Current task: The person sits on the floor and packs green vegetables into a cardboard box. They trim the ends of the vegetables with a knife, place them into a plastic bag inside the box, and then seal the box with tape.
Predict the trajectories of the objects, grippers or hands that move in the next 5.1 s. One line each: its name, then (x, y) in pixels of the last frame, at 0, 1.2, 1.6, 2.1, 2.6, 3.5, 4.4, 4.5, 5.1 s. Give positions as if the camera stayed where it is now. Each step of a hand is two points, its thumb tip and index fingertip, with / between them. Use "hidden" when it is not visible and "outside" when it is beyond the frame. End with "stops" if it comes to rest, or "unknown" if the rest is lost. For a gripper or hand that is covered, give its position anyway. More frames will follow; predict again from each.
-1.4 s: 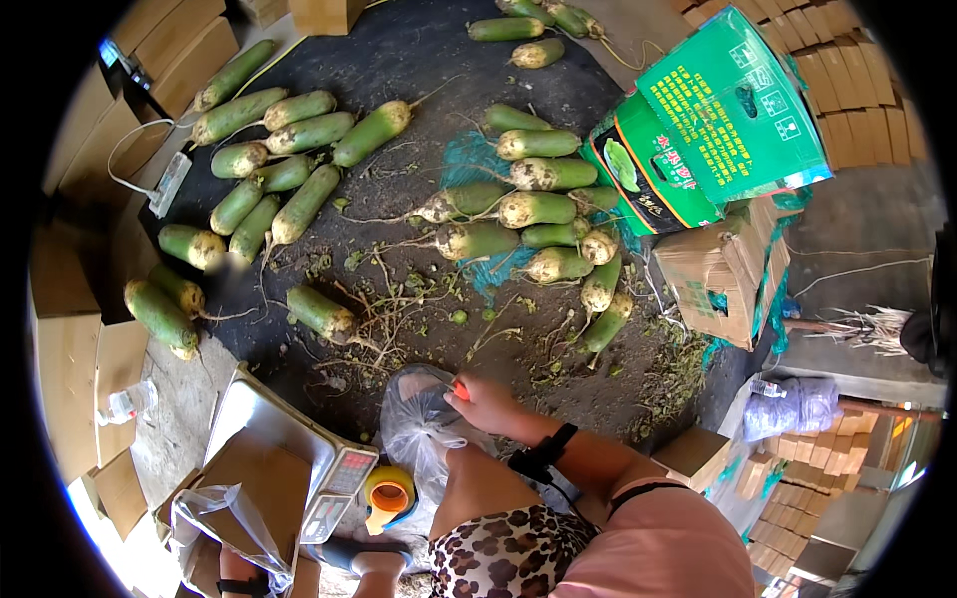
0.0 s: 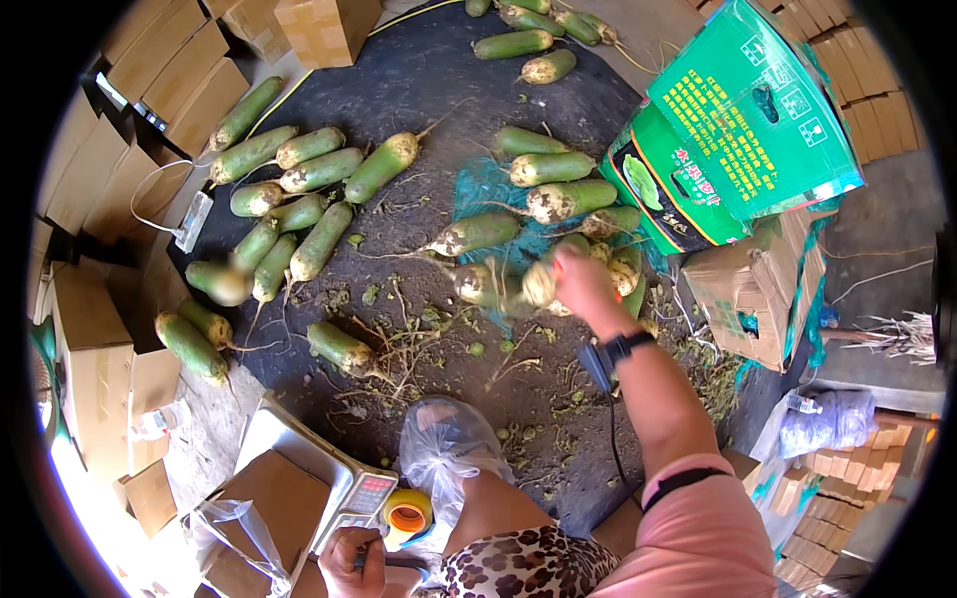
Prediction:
orange utility knife: hidden (563, 422) (475, 372) (436, 398) (444, 414) (515, 399) (505, 403) (505, 406) (564, 364)
green radish: (555, 271) (521, 336) (378, 385) (393, 407) (322, 407) outside hidden hidden hidden
left hand: (372, 543)/(374, 536) (470, 433)/(448, 405) (412, 395)/(370, 372) (411, 423)/(370, 392) (290, 404)/(317, 378) outside/(187, 572) (315, 535)/(313, 519) (309, 540)/(304, 519) (258, 561)/(254, 546)
right hand: (561, 284)/(558, 267) (551, 398)/(541, 398) (456, 378)/(457, 362) (438, 393)/(445, 391) (424, 420)/(434, 411) (488, 381)/(493, 382) (481, 407)/(486, 404) (474, 410)/(479, 405) (542, 355)/(546, 355)

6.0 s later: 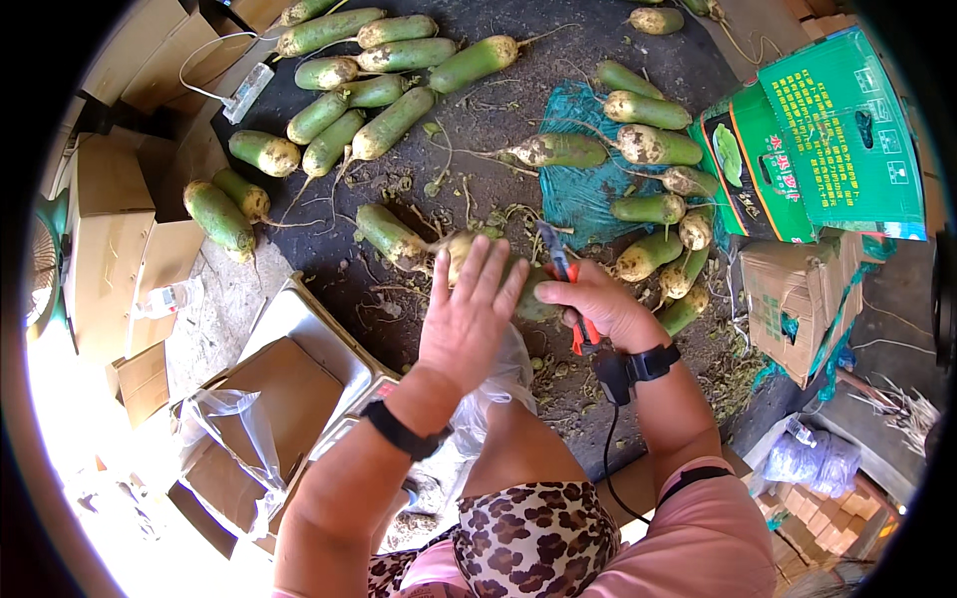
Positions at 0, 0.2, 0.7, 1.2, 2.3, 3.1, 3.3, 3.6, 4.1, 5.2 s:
orange utility knife: (571, 287) (567, 291) (525, 319) (549, 315) (553, 310) (530, 316) (539, 318) (560, 324) hidden hidden
green radish: (505, 278) (469, 293) (467, 299) (379, 268) (158, 549) (268, 396) (240, 435) stops
left hand: (494, 312)/(512, 268) (481, 313)/(473, 255) (476, 324)/(451, 269) (344, 256)/(372, 241) (207, 564)/(144, 496) (280, 416)/(263, 381) (243, 428)/(237, 408) (166, 511)/(178, 508) (192, 574)/(190, 560) (181, 532)/(182, 523)
right hand: (543, 286)/(546, 293) (531, 301)/(534, 299) (518, 325)/(527, 304) (523, 309)/(531, 308) (523, 304)/(529, 307) (508, 324)/(515, 324) (514, 325)/(521, 325) (540, 333)/(544, 327) (589, 386)/(592, 375) (471, 409)/(475, 400)

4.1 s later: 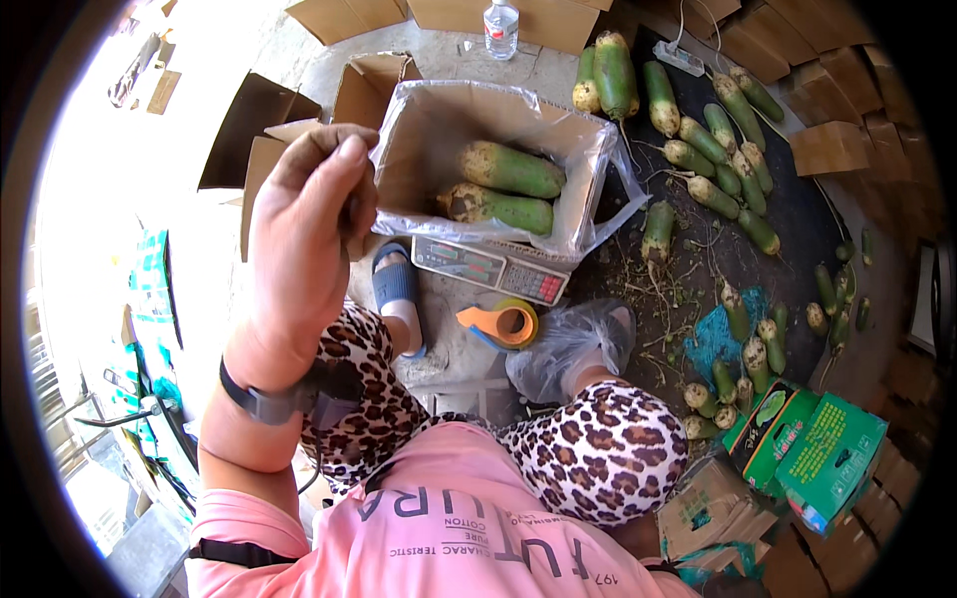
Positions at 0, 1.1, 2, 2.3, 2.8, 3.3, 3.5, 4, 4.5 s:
orange utility knife: hidden hidden (667, 328) (642, 277) (656, 338) (690, 331) (696, 344) (711, 362) (762, 392)
green radish: (656, 232) (656, 232) (656, 232) (655, 233) (668, 278) (676, 301) (689, 323) (717, 261) (758, 314)
left hand: (340, 132)/(365, 126) (383, 101)/(398, 103) (551, 346)/(557, 336) (567, 313)/(568, 309) (658, 268)/(655, 274) (653, 319)/(667, 276) (671, 341)/(682, 294) (731, 250)/(721, 241) (775, 331)/(767, 277)
right hand: (603, 423)/(606, 420) (557, 355)/(560, 354) (658, 314)/(657, 317) (630, 271)/(630, 279) (643, 334)/(641, 341) (692, 340)/(700, 337) (692, 345)/(696, 346) (709, 341)/(709, 343) (754, 379)/(772, 359)

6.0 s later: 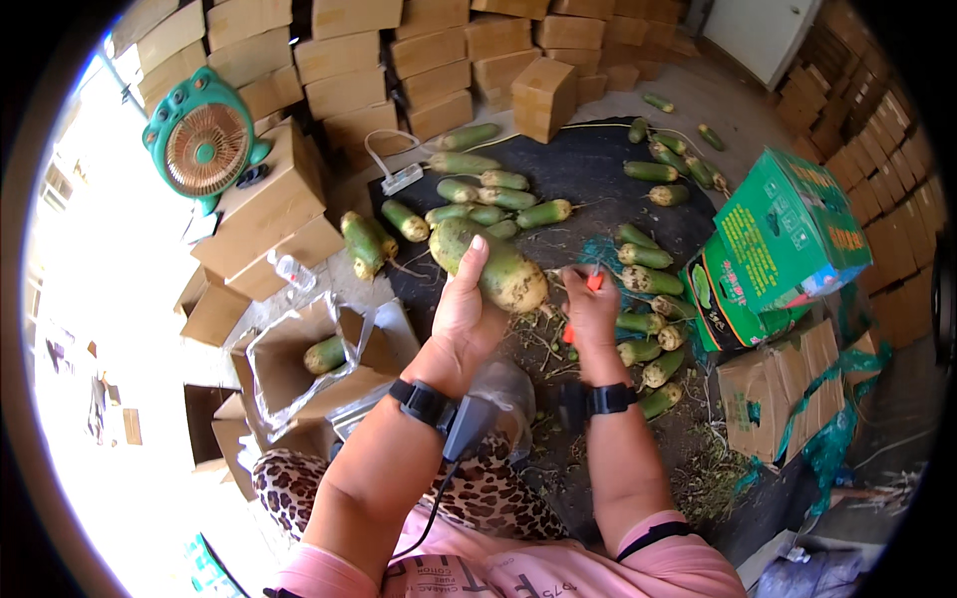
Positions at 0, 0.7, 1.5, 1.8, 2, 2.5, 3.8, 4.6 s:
orange utility knife: (588, 293) (611, 425) hidden hidden hidden hidden hidden hidden
green radish: (487, 265) (303, 357) (291, 365) (291, 365) (291, 365) (291, 365) (316, 369) (316, 378)
left hand: (473, 240)/(495, 234) (319, 356)/(284, 339) (261, 355)/(261, 356) (261, 366)/(257, 364) (261, 365)/(258, 366) (265, 374)/(264, 374) (280, 374)/(279, 376) (283, 377)/(280, 379)
right hand: (567, 278)/(575, 282) (597, 429)/(608, 431) (570, 453)/(575, 449) (519, 439)/(517, 433) (510, 428)/(509, 422) (530, 434)/(533, 430) (300, 360)/(324, 350) (302, 385)/(323, 341)

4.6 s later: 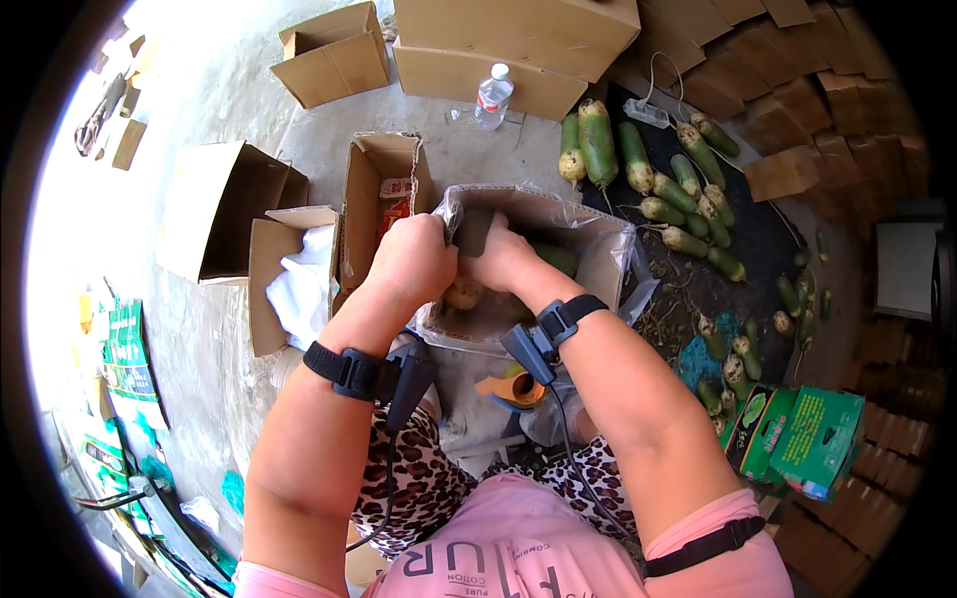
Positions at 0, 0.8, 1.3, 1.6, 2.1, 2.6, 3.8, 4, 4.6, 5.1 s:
orange utility knife: hidden hidden (556, 464) (544, 464) (674, 450) (756, 456) (647, 433) (642, 436) hidden hidden
green radish: (470, 262) (600, 319) (732, 395) (746, 428) (739, 422) (729, 417) (482, 254) (464, 259) (455, 265) (455, 260)
clear plastic bag: (531, 269) (494, 233) stops
open cardboard box: (528, 272) (507, 254) stops
left hand: (451, 249)/(435, 243) (578, 351)/(623, 259) (769, 378)/(744, 334) (767, 406)/(747, 387) (731, 445)/(737, 391) (713, 426)/(733, 386) (501, 250)/(465, 217) (458, 240)/(450, 229) (443, 291)/(459, 263) (442, 293)/(460, 260)
right hand: (450, 261)/(503, 220) (624, 246)/(575, 281) (597, 448)/(596, 448) (540, 445)/(542, 453) (664, 449)/(661, 440) (727, 447)/(737, 448) (627, 434)/(635, 437) (623, 437)/(630, 439) (600, 452)/(603, 449) (662, 352)/(661, 344)

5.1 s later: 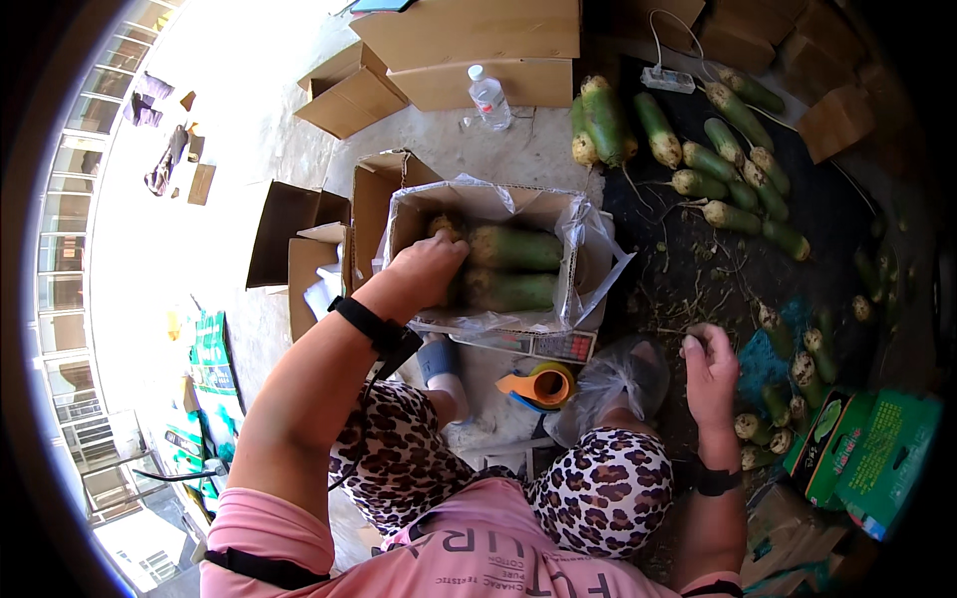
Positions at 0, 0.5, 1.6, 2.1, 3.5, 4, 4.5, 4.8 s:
green radish: (446, 257) (456, 242) hidden (425, 258) hidden hidden hidden hidden
clear plastic bag: (501, 257) (498, 254) (507, 246) (474, 246) (474, 281) (484, 283) (481, 272) (490, 291)
left hand: (440, 289)/(454, 257) (464, 277)/(475, 262) (451, 258)/(452, 248) (382, 194)/(397, 208) (322, 144)/(356, 165) (481, 228)/(451, 211) (532, 276)/(539, 260) (507, 258)/(513, 272)
right hand: (683, 348)/(685, 339) (562, 294)/(567, 297) (553, 277)/(567, 266) (644, 226)/(634, 231) (649, 155)/(655, 190) (551, 238)/(580, 255) (520, 190)/(489, 215) (488, 217)/(497, 259)

